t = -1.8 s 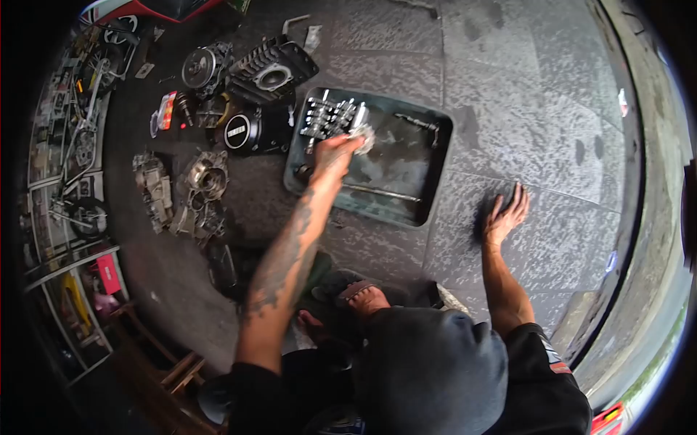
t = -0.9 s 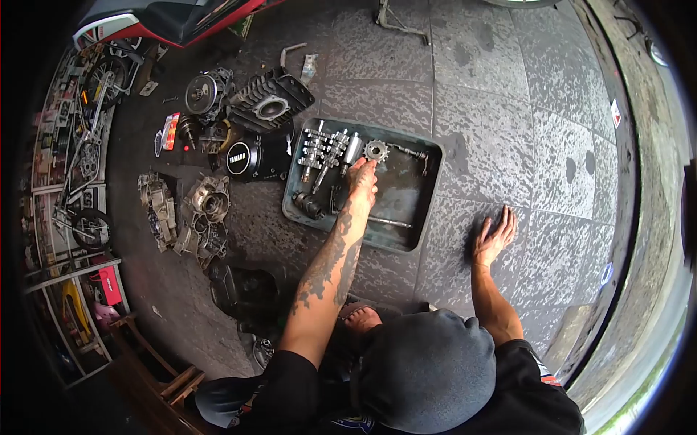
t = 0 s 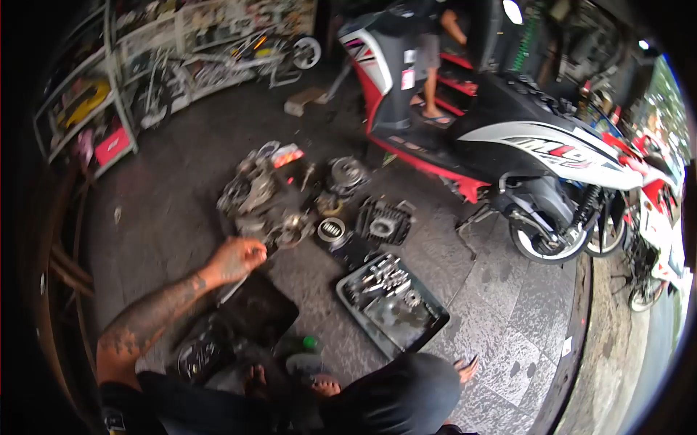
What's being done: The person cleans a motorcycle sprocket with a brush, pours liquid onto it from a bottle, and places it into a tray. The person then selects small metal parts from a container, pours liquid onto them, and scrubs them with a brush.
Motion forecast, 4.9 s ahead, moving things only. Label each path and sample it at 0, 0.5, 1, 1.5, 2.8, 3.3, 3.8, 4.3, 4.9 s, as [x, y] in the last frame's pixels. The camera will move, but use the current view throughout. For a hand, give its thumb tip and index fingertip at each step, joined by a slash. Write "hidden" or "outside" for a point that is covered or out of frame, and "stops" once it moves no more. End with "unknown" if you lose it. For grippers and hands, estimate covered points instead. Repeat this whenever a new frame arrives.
left hand: [268, 255]/[267, 253] [184, 269]/[183, 265] [179, 351]/[180, 346] [187, 366]/[184, 358] [170, 365]/[177, 364] [171, 365]/[169, 364] [172, 371]/[176, 368] [178, 370]/[177, 367] [183, 364]/[185, 366]
right hand: [466, 358]/[480, 355] [335, 244]/[332, 229] [281, 289]/[273, 285] [218, 319]/[209, 318] [216, 370]/[212, 369] [206, 331]/[202, 333] [219, 355]/[219, 352] [208, 339]/[201, 337] [222, 357]/[222, 355]

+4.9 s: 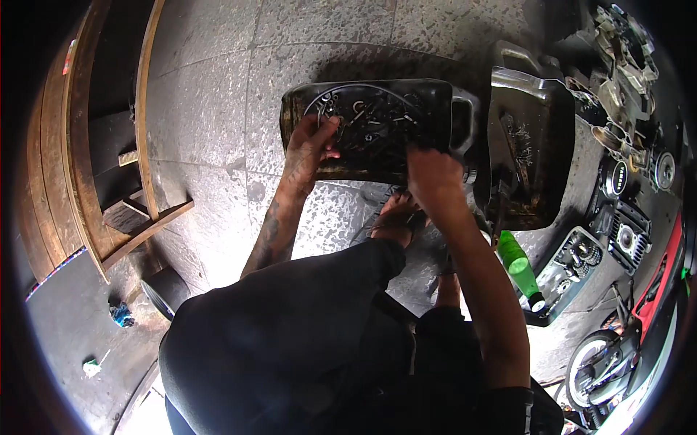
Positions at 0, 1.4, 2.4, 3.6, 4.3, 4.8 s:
left hand: [333, 122]/[333, 122] [340, 106]/[339, 101] [340, 122]/[330, 108] [360, 133]/[372, 120] [308, 116]/[312, 97] [343, 127]/[330, 91]
right hand: [416, 162]/[416, 153] [468, 152]/[473, 137] [452, 153]/[452, 140] [473, 158]/[476, 145] [517, 183]/[518, 165] [517, 178]/[518, 158]

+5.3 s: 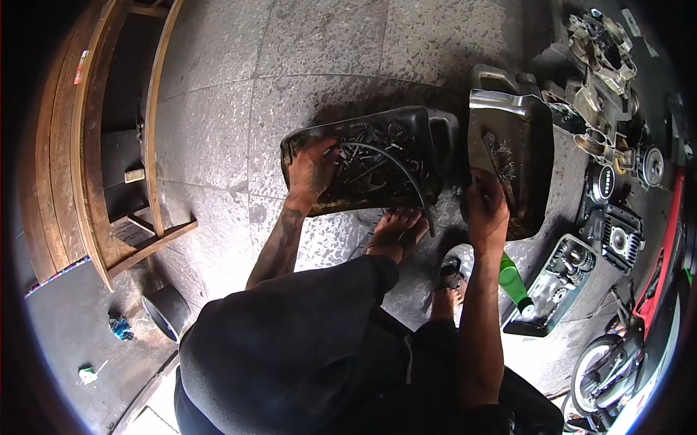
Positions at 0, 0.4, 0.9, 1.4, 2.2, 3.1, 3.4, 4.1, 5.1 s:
curved black hose: [401, 164] [381, 98] [373, 66] [368, 61] [359, 59] stops
thin metal shaft: hidden hidden hidden hidden [375, 164] [375, 164] [375, 164] [375, 164] [358, 140]
left hand: [336, 153]/[336, 144] [317, 132]/[324, 136] [327, 90]/[331, 95] [318, 82]/[317, 72] [370, 181]/[359, 143] [360, 185]/[344, 152] [348, 168]/[347, 154] [347, 162]/[346, 153] [386, 177]/[381, 154]
right hand: [475, 189]/[478, 171] [478, 186]/[483, 169] [482, 186]/[486, 170] [483, 184]/[481, 171] [419, 186]/[418, 168] [394, 170]/[404, 149] [400, 163]/[412, 143] [415, 171]/[418, 146] [429, 172]/[433, 165]

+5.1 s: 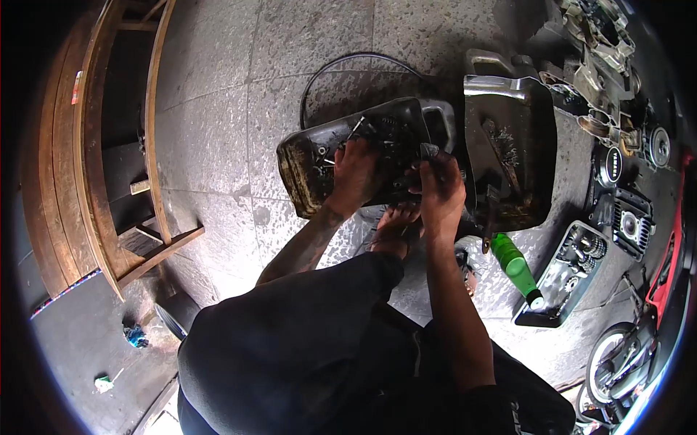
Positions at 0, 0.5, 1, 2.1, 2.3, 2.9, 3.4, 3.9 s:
long wooden wire brush: [502, 153] [502, 153] [502, 153] [502, 153] [502, 153] [498, 146] [504, 123] [504, 123]
small paintbrush: [489, 219] [489, 219] [489, 219] [489, 219] [489, 219] [489, 219] [489, 219] [507, 187]
thin metal shaft: [352, 136] [341, 124] [372, 160] hidden hidden hidden [487, 133] [502, 143]
left hand: [385, 171]/[378, 149] [343, 139]/[352, 154] [364, 166]/[370, 172] [335, 149]/[336, 156] [332, 139]/[330, 148] [357, 122]/[355, 129] [455, 133]/[445, 128] [484, 153]/[475, 137]
right hand: [425, 164]/[430, 157] [401, 157]/[406, 148] [394, 140]/[397, 144] [409, 172]/[420, 148] [476, 186]/[464, 166] [519, 177]/[517, 174] [529, 175]/[514, 161] [506, 204]/[504, 181]

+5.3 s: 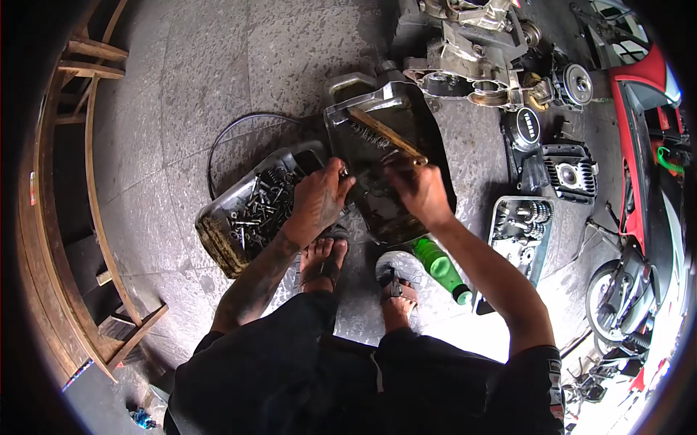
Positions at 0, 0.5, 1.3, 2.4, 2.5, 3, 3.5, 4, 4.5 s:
small paintbrush: [401, 166] [419, 176] [423, 182] [420, 176] [418, 170] [424, 167] [415, 173] stops
thin metal shaft: [368, 169] [382, 171] [400, 174] hidden hidden hidden hidden hidden hidden
left hand: [353, 178]/[341, 171] [390, 183]/[395, 175] [385, 172]/[386, 170] [249, 199]/[245, 193] [238, 223]/[235, 217] [232, 226]/[231, 212] [274, 234]/[269, 221] [331, 246]/[321, 235] [250, 216]/[238, 212]
right hand: [393, 172]/[392, 164] [416, 185]/[417, 175] [417, 186]/[419, 179] [413, 179]/[412, 174] [409, 172]/[409, 167] [412, 173]/[414, 165] [404, 179]/[406, 169] [409, 179]/[409, 171] [403, 180]/[404, 170]

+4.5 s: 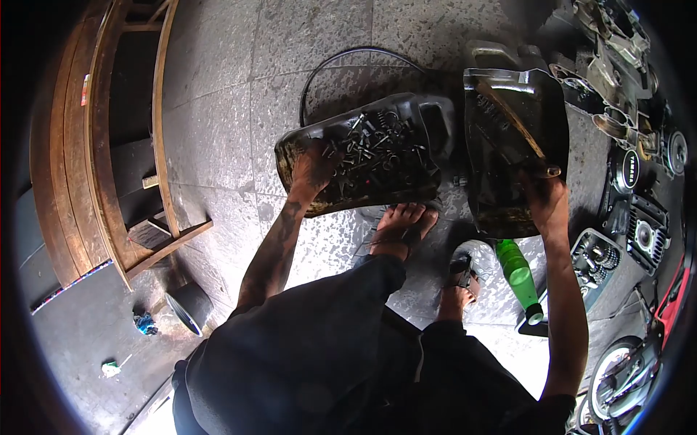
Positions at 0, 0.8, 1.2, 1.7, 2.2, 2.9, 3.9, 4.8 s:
left hand: [341, 154]/[326, 146] [307, 144]/[312, 139] [304, 147]/[311, 134] [299, 143]/[312, 155] [353, 175]/[356, 158] [315, 141]/[317, 137] [368, 147]/[366, 123] [393, 155]/[388, 141]

